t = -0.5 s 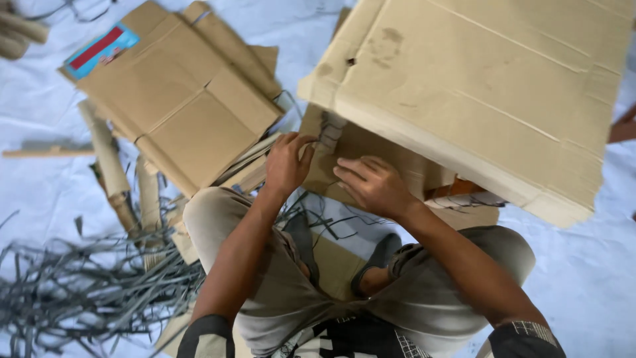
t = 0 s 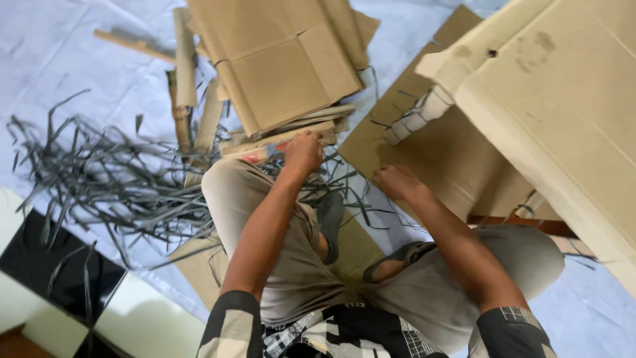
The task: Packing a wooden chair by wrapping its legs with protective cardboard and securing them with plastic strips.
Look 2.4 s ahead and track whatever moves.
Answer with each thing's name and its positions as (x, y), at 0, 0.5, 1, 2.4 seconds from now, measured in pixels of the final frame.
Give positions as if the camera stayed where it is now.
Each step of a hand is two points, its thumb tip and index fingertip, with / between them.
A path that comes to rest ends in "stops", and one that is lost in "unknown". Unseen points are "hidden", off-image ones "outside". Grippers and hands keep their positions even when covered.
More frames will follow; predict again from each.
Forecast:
bunch of short gray plastic strips: (323, 185) (301, 168) stops
left hand: (319, 146)/(319, 139) (313, 178)/(308, 172) (314, 176)/(305, 168) (319, 178)/(310, 169)
right hand: (379, 182)/(381, 179) (362, 188)/(359, 183) (355, 184)/(351, 180) (354, 190)/(351, 185)

